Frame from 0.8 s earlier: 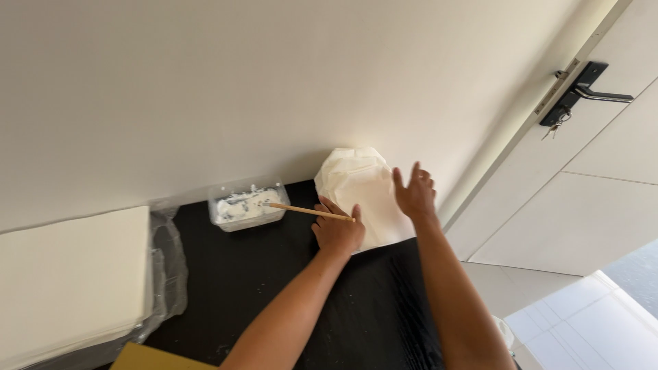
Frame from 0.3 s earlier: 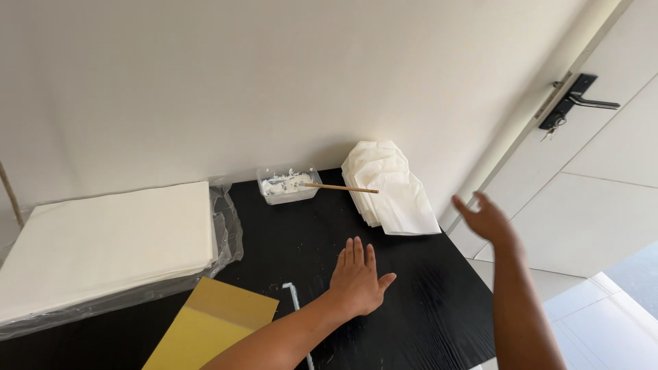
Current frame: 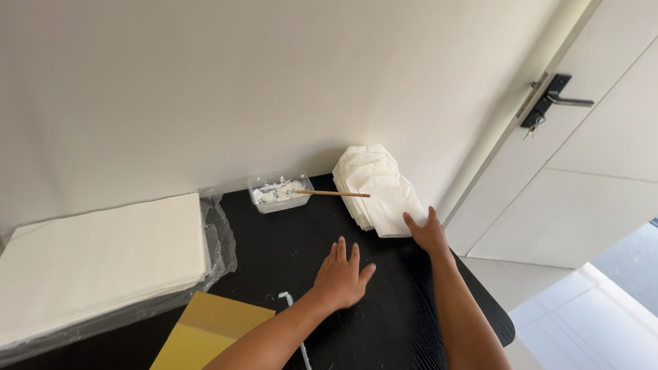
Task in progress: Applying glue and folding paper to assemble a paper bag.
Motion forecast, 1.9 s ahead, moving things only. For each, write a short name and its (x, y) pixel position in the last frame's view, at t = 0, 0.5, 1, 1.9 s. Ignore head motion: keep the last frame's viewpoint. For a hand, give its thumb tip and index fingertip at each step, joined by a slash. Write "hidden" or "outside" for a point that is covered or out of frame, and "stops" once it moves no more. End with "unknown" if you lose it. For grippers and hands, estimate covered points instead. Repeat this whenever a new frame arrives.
white folded paper bag: (394, 206) (385, 197) (374, 193) (393, 199)
left hand: (373, 262)/(354, 241) (388, 215)/(368, 195) (362, 202)/(354, 184) (395, 248)/(380, 224)
right hand: (405, 213)/(432, 206) (400, 202)/(414, 191) (386, 194)/(392, 182) (442, 171)/(468, 157)

